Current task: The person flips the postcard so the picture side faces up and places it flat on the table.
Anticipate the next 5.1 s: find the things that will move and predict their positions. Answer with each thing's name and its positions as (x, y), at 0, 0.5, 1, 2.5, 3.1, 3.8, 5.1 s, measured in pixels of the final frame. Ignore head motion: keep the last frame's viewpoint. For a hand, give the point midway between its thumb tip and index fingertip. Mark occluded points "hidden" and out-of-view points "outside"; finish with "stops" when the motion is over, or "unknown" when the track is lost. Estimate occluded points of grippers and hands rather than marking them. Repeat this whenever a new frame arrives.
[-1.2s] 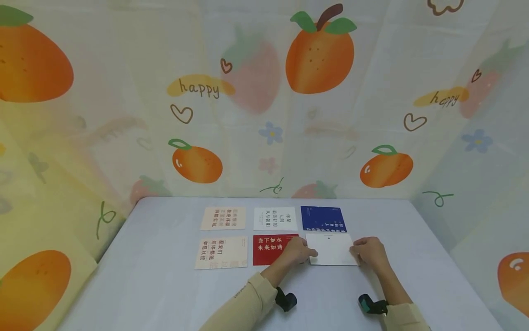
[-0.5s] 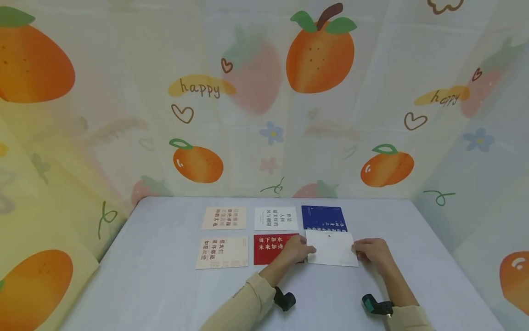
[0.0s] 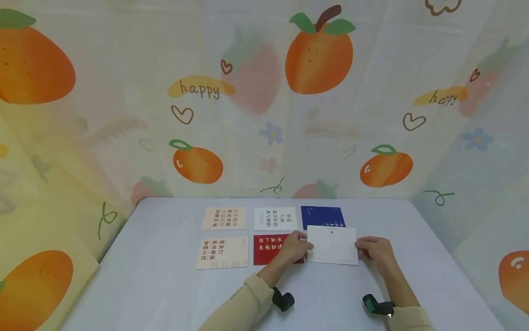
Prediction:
left hand: (305, 241) (306, 236) (304, 232) (304, 233) (300, 231) (302, 235) unknown

